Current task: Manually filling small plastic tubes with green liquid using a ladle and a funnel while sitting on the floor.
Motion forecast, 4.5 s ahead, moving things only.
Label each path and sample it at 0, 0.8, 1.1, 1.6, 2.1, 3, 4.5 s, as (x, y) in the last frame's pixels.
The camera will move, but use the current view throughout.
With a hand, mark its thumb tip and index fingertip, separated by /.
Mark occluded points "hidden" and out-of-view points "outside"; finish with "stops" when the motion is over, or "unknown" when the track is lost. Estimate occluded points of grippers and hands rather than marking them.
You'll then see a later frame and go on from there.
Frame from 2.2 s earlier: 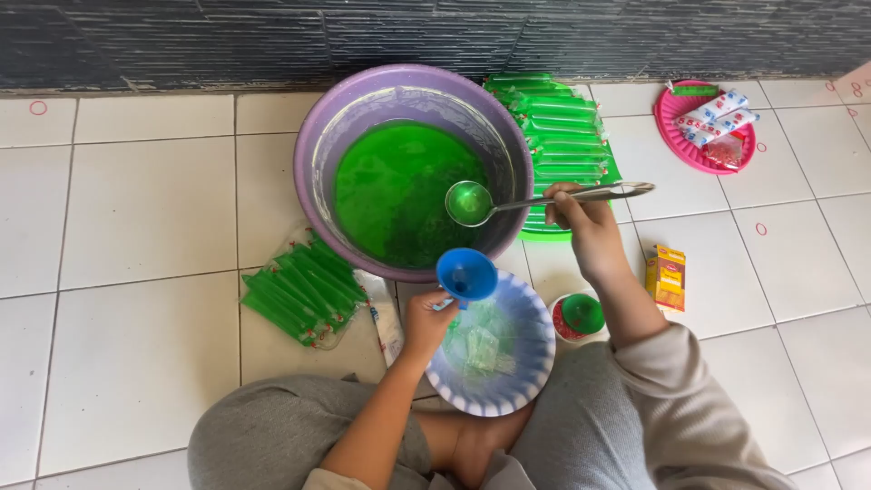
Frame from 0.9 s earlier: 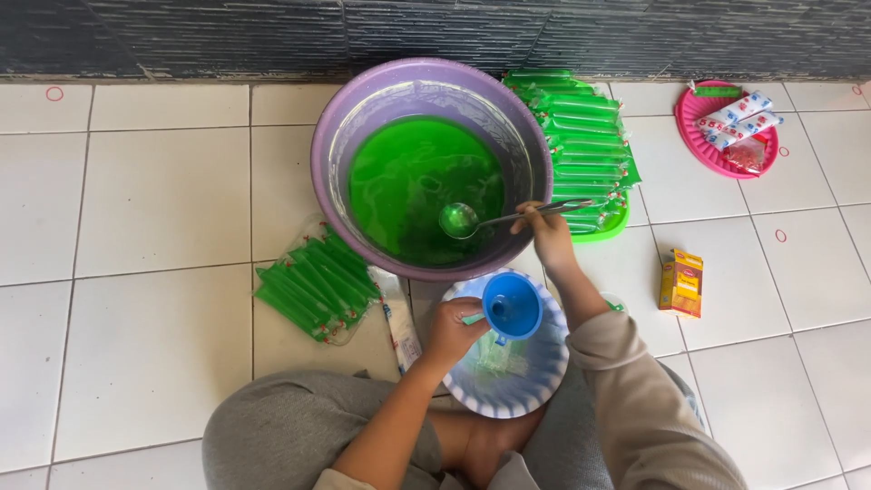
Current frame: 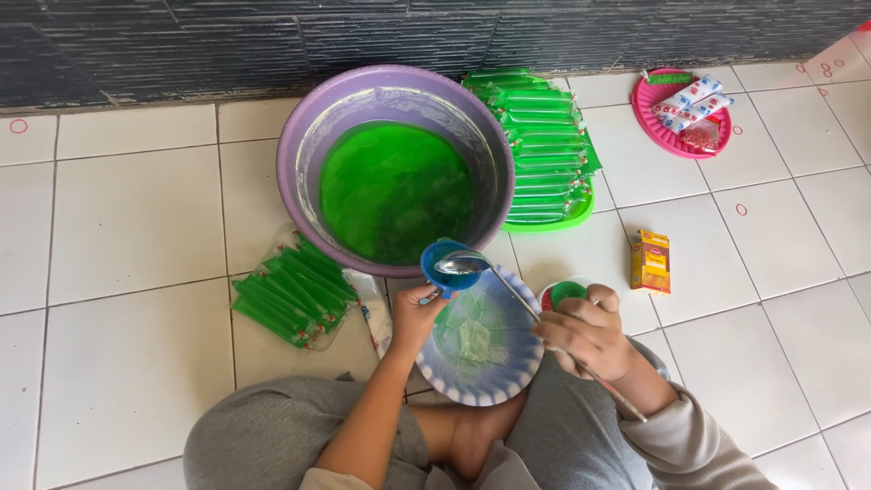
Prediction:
metal ladle: (524, 304) (496, 226) (485, 284) (469, 267) stops
blue funnel: (449, 265) (452, 274) (448, 263) (430, 255) (509, 298) (477, 346) (477, 346)
plastic tube of green liquid: (442, 313) (439, 318) (441, 312) (441, 310) (443, 309) (458, 325) (486, 313)
left hand: (460, 292)/(455, 280) (447, 296)/(451, 284) (453, 292)/(454, 284) (446, 280)/(446, 282) (466, 299)/(467, 291) (475, 317)/(484, 321) (490, 315)/(505, 326)
right hand: (546, 345)/(530, 331) (521, 223)/(509, 224) (513, 298)/(502, 296) (494, 290)/(482, 286) (499, 322)/(519, 285) (465, 316)/(456, 316) (462, 314)/(474, 301)

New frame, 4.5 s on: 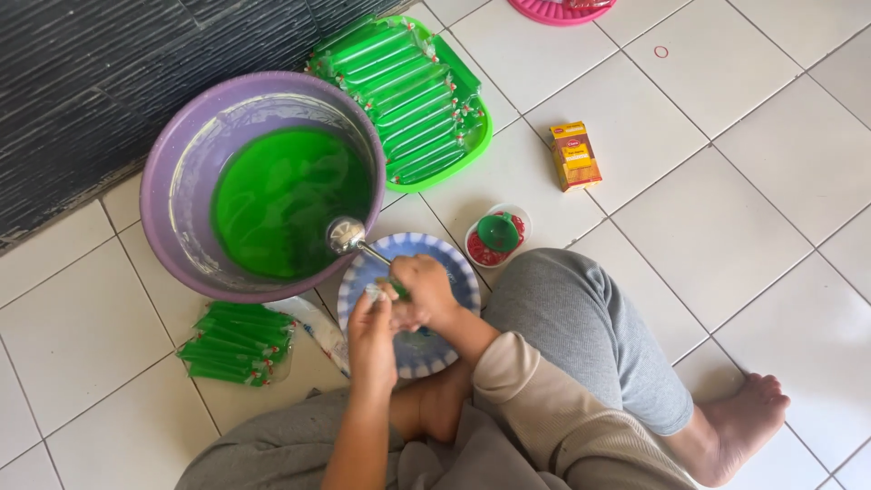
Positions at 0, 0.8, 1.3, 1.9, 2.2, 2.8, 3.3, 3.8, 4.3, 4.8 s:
plastic tube of green liquid: (395, 289) (406, 303) (410, 304) (406, 300) (401, 296) (403, 315) (410, 309) (375, 258) (419, 361) (371, 335)
left hand: (382, 295)/(401, 299) (408, 297)/(421, 305) (410, 300)/(424, 307) (405, 297)/(419, 304) (399, 297)/(411, 296) (390, 311)/(399, 311) (337, 264)/(344, 281) (353, 300)/(352, 313) (377, 307)/(371, 324) (348, 299)/(343, 314)
right hand: (385, 295)/(393, 278) (488, 234)/(487, 231) (489, 228)/(490, 224) (482, 223)/(475, 226) (436, 302)/(426, 300) (415, 348)/(410, 349) (326, 303)/(334, 272) (353, 382)/(355, 366) (385, 305)/(390, 304) (379, 326)/(390, 326)

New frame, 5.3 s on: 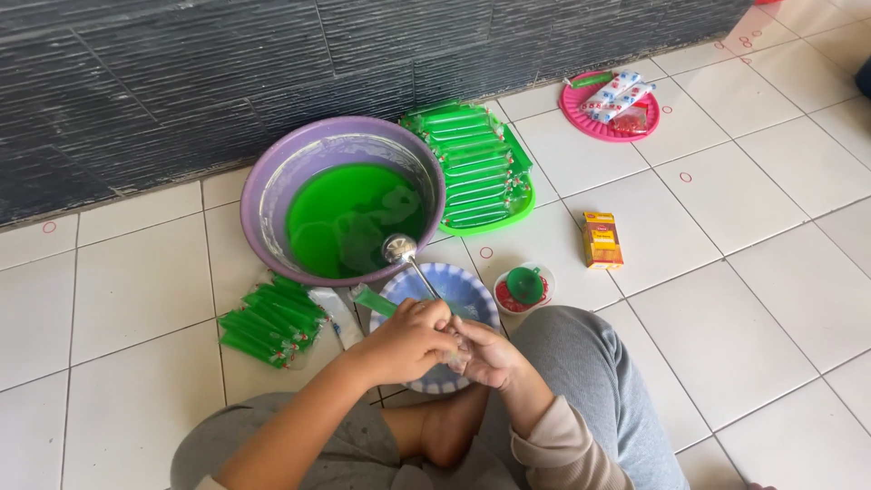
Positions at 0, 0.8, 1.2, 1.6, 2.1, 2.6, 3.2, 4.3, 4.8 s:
blue funnel: (443, 339) (443, 339) (443, 339) (443, 339) (443, 339) (443, 339) (443, 339) (466, 299) (454, 312)
plastic tube of green liquid: (380, 304) (430, 337) (413, 346) (344, 335) (253, 322) (285, 338) hidden hidden hidden
plastic tube of green liquid: hidden hidden hidden hidden hidden hidden (428, 332) (412, 311) (424, 322)
left hand: (453, 357)/(443, 359) (428, 326)/(435, 326) (419, 335)/(425, 330) (359, 329)/(358, 336) (264, 319)/(264, 304) (290, 344)/(292, 333) (427, 328)/(432, 331) (418, 310)/(412, 303) (430, 315)/(423, 304)
right hand: (454, 318)/(449, 330) (446, 337)/(431, 328) (427, 345)/(426, 338) (356, 326)/(363, 331) (271, 324)/(271, 317) (317, 353)/(328, 351) (482, 320)/(487, 322) (480, 295)/(479, 292) (465, 306)/(460, 310)

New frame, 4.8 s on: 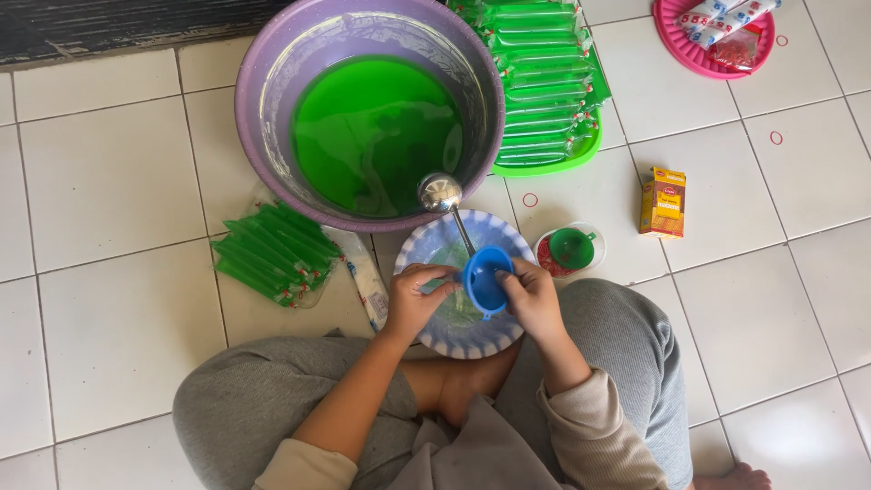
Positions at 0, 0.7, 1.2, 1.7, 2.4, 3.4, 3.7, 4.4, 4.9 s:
metal ladle: (460, 227) (460, 227) (458, 169) (471, 169) (474, 256) (497, 166) (485, 245) (476, 163) (512, 204)
blue funnel: (490, 279) (455, 283) (452, 267) (430, 237) (405, 224) (418, 216) (418, 223) (435, 237) (415, 220)
plastic tube of green liquid: (456, 287) (425, 290) (431, 285) (423, 277) (409, 270) (424, 277) (423, 274) stops
left hand: (464, 280)/(457, 267) (449, 276)/(448, 280) (447, 283)/(441, 274) (425, 253)/(422, 244) (416, 243)/(411, 237) (433, 244)/(427, 233) (433, 244)/(428, 231) (441, 252)/(440, 241) (435, 241)/(428, 226)
right hand: (502, 271)/(495, 274) (494, 244)/(490, 256) (482, 171)/(468, 166) (497, 159)/(482, 161) (499, 281)/(479, 268) (544, 159)/(523, 155) (522, 282)/(503, 269) (510, 148)/(495, 150) (551, 207)/(527, 223)

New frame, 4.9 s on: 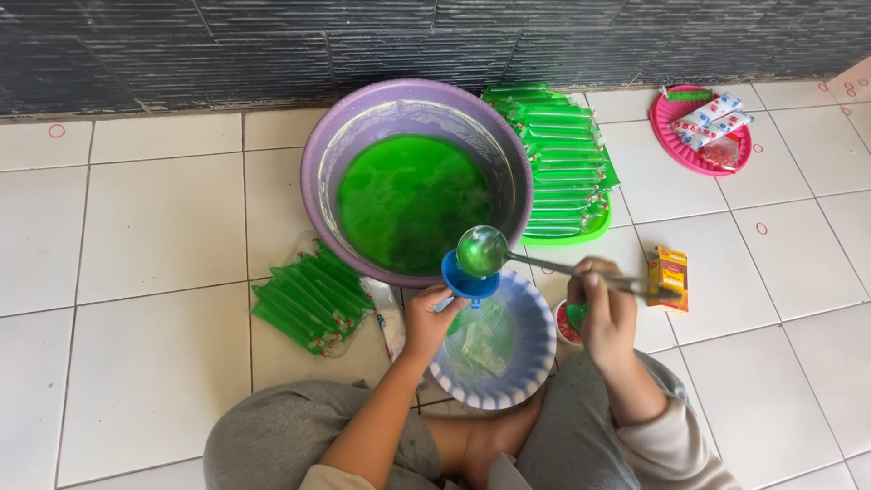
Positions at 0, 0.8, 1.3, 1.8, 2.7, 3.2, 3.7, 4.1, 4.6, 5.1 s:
metal ladle: (558, 268) (532, 252) (501, 301) (497, 286) stops
blue funnel: (470, 276) (466, 275) (474, 291) (510, 318) (478, 360) stops
plastic tube of green liquid: (456, 323) (453, 323) (461, 333) (472, 333) (484, 352) (495, 352) (471, 330) (476, 339) (486, 329) (493, 337)
left hand: (472, 298)/(466, 283) (466, 299)/(463, 285) (468, 305)/(471, 298) (477, 328)/(480, 323) (490, 351)/(500, 359) (504, 346)/(513, 356) (470, 322)/(478, 320) (469, 325)/(472, 323) (481, 335)/(491, 340) (476, 329)/(484, 328)
right hand: (589, 274)/(566, 286) (565, 269)/(555, 262) (519, 313)/(498, 318) (501, 354)/(515, 338) (479, 345)/(475, 341) (465, 379)/(459, 325) (473, 338)/(467, 321) (482, 341)/(477, 320) (501, 325)/(488, 315) (487, 356)/(492, 355)

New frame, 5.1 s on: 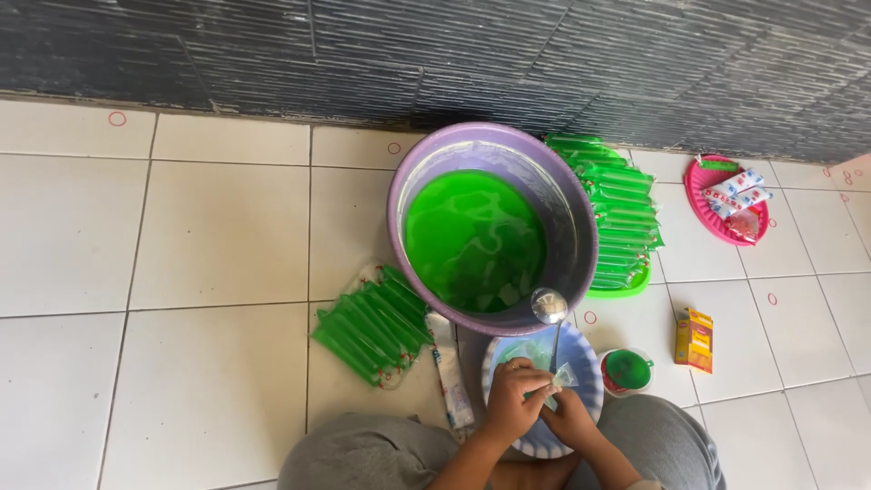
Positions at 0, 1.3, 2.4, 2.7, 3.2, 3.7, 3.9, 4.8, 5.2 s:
plastic tube of green liquid: (554, 388) (534, 399) (594, 404) (601, 415) (581, 411) (620, 448) (604, 440) (663, 330) (600, 350)
left hand: (553, 386)/(560, 385) (525, 395)/(532, 403) (602, 413)/(601, 417) (611, 421)/(610, 425) (604, 440)/(606, 432) (611, 447)/(613, 441) (607, 427)/(603, 438) (610, 333)/(601, 348) (582, 363)/(564, 373)
right hand: (535, 401)/(540, 401) (540, 410)/(527, 382) (601, 326)/(610, 330) (602, 399)/(593, 386) (582, 417)/(577, 409) (647, 471)/outside (681, 487)/(637, 486) (511, 420)/(520, 388) (534, 408)/(537, 413)

